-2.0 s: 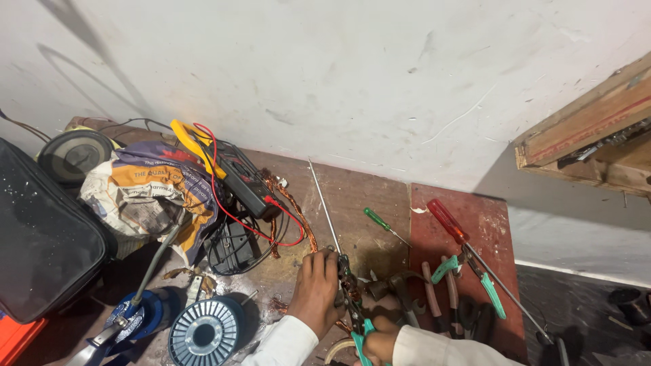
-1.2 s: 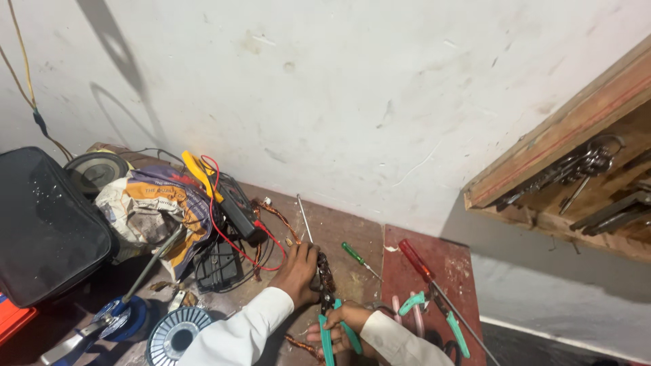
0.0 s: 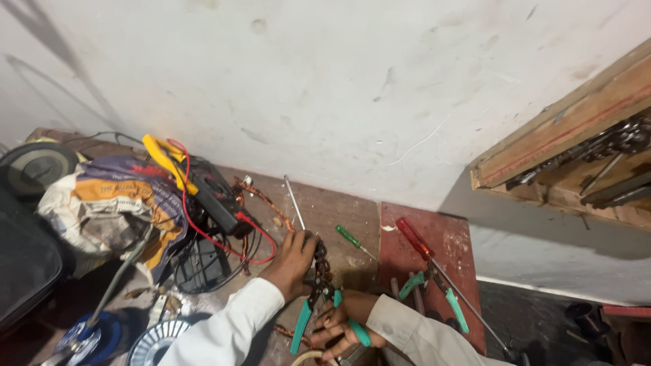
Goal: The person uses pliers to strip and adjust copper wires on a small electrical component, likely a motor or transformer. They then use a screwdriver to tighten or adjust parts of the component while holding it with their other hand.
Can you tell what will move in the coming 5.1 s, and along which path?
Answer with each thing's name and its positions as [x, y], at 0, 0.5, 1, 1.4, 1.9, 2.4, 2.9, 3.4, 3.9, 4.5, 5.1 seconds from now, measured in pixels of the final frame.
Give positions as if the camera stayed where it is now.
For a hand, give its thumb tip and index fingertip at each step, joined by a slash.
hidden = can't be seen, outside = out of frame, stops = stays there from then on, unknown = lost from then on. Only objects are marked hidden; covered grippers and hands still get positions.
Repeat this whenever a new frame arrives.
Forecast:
teal-handled wire cutter pliers: [321, 305] [331, 296] [327, 319] [319, 312] [326, 314] [332, 314] [336, 319] [329, 315] [330, 314] [327, 324] [335, 310]
right hand: [330, 325]/[322, 314] [341, 308]/[335, 312] [324, 314]/[320, 293] [306, 327]/[311, 310] [310, 319]/[317, 311] [321, 325]/[317, 310] [328, 315]/[318, 300] [320, 310]/[309, 298] [321, 311]/[309, 296] [313, 310]/[304, 296] [328, 307]/[314, 294]

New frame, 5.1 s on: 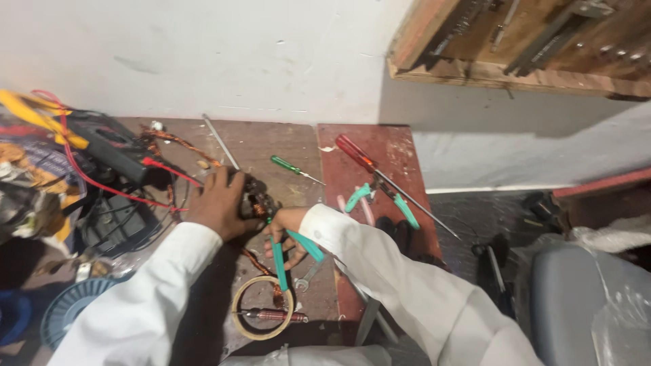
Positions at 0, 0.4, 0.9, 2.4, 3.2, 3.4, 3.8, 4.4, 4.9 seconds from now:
teal-handled wire cutter pliers: [284, 242] [283, 252] [285, 257] [276, 259] stops
left hand: [256, 227]/[244, 178] [246, 228]/[245, 180] [242, 227]/[247, 180] [252, 216]/[227, 163] [250, 228]/[235, 166] [250, 229]/[236, 167] stops
right hand: [278, 242]/[266, 235] [279, 257]/[265, 253] [280, 262]/[268, 259] [276, 203]/[277, 199] [267, 211]/[267, 203] [269, 210]/[270, 204] [259, 217]/[252, 196] [258, 212]/[258, 207] [280, 223]/[282, 219]

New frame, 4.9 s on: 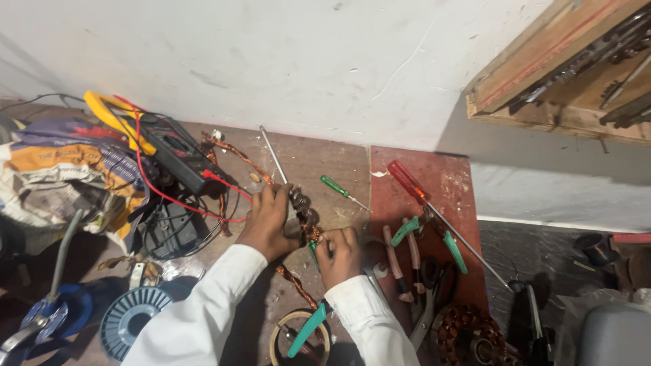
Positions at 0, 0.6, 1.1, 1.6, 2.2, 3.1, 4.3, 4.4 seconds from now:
teal-handled wire cutter pliers: [313, 321] [313, 321] [313, 321] [313, 321] [313, 321] [327, 302] [378, 290] [367, 291]
small motor stator with copper windings: [298, 212] [299, 218] [289, 216] [287, 221] [289, 222] [300, 220] stops
left hand: [296, 245]/[288, 183] [297, 248]/[294, 186] [293, 243]/[259, 221] [291, 246]/[289, 235] [279, 249]/[275, 237] [299, 249]/[282, 193] [298, 246]/[301, 222] [303, 253]/[305, 224]
right hand: [322, 240]/[325, 237] [306, 242]/[305, 228] [309, 237]/[318, 219] [306, 243]/[302, 228] [328, 262]/[341, 228] [355, 307]/[360, 291] [397, 314]/[379, 288] [372, 311]/[356, 287]

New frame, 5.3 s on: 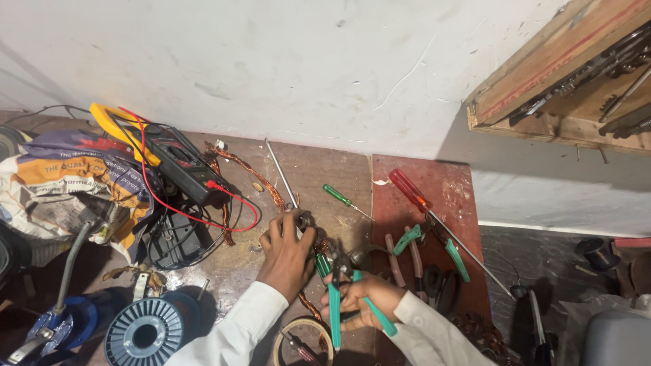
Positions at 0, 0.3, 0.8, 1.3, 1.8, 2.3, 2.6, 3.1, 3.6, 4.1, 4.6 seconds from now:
teal-handled wire cutter pliers: [347, 290] [338, 290] [335, 279] [331, 280] [319, 277] [335, 292] [320, 295] [334, 302] [323, 304] [323, 309] [329, 309]
small motor stator with copper windings: [305, 233] [307, 232] [307, 238] [309, 234] [305, 238] [317, 243] [318, 245] [324, 253] stops
left hand: [309, 262]/[312, 233] [308, 261]/[310, 234] [302, 259]/[309, 230] [300, 261]/[301, 200] [307, 265]/[294, 210] [311, 275]/[315, 218] [310, 277]/[312, 215] [303, 268]/[325, 228] [299, 270]/[323, 227] [305, 265]/[323, 226] [298, 271]/[326, 226]
right hand: [349, 299]/[329, 279] [339, 300]/[321, 292] [334, 274]/[321, 285] [325, 299]/[323, 283] [320, 297]/[324, 265] [330, 294]/[319, 290] [314, 307]/[311, 293] [329, 302]/[315, 299] [323, 306]/[309, 298] [331, 314]/[309, 293] [335, 308]/[306, 301]

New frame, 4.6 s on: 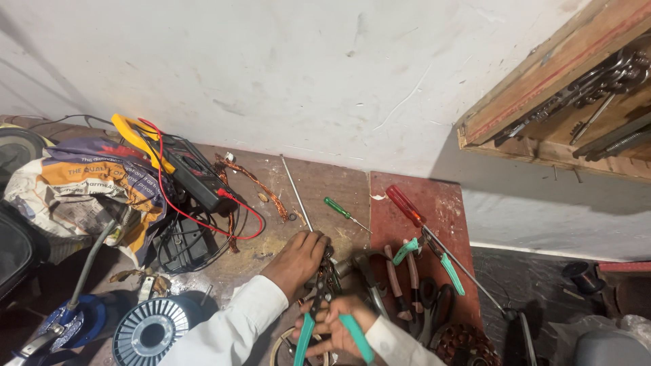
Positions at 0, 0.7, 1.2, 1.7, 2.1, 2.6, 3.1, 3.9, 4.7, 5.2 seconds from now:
teal-handled wire cutter pliers: [325, 317] [318, 324] [321, 308] [323, 326] [333, 319] [332, 305] [357, 320] [326, 348] stops
left hand: [297, 280]/[325, 236] [298, 279]/[325, 239] [301, 287]/[318, 237] [302, 287]/[319, 234] [296, 286]/[319, 235] [300, 279]/[328, 242] [302, 288]/[317, 232] [302, 286]/[315, 230] [304, 290]/[316, 237] [307, 294]/[311, 235]
right hand: [331, 317]/[303, 309] [317, 318]/[302, 306] [313, 323]/[315, 311] [325, 323]/[304, 310] [329, 306]/[298, 317] [319, 293]/[306, 306] [344, 340]/[353, 299] [314, 290]/[319, 273] [319, 290]/[317, 277] [324, 293]/[322, 284]

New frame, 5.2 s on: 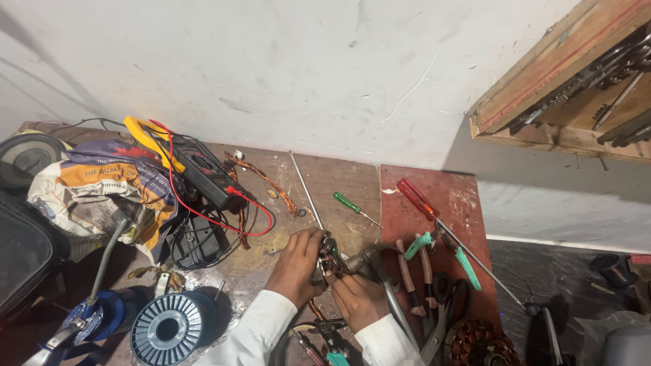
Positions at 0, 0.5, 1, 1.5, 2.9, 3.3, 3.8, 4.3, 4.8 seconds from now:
small motor stator with copper windings: [325, 256] [320, 256] [311, 257] [317, 258] [299, 243] [297, 245] [304, 249] [308, 258] [309, 260]
left hand: [319, 288]/[321, 230] [321, 286]/[313, 228] [315, 287]/[301, 229] [316, 284]/[312, 233] [318, 261]/[282, 230] [316, 268]/[283, 230] [321, 274]/[289, 231] [320, 285]/[298, 237] [319, 287]/[299, 238]
right hand: [336, 288]/[333, 278] [346, 283]/[346, 278] [319, 292]/[316, 272] [307, 306]/[324, 259] [331, 254]/[342, 230] [317, 248]/[318, 235] [330, 253]/[327, 239] [325, 275]/[329, 256] [331, 270]/[331, 262]

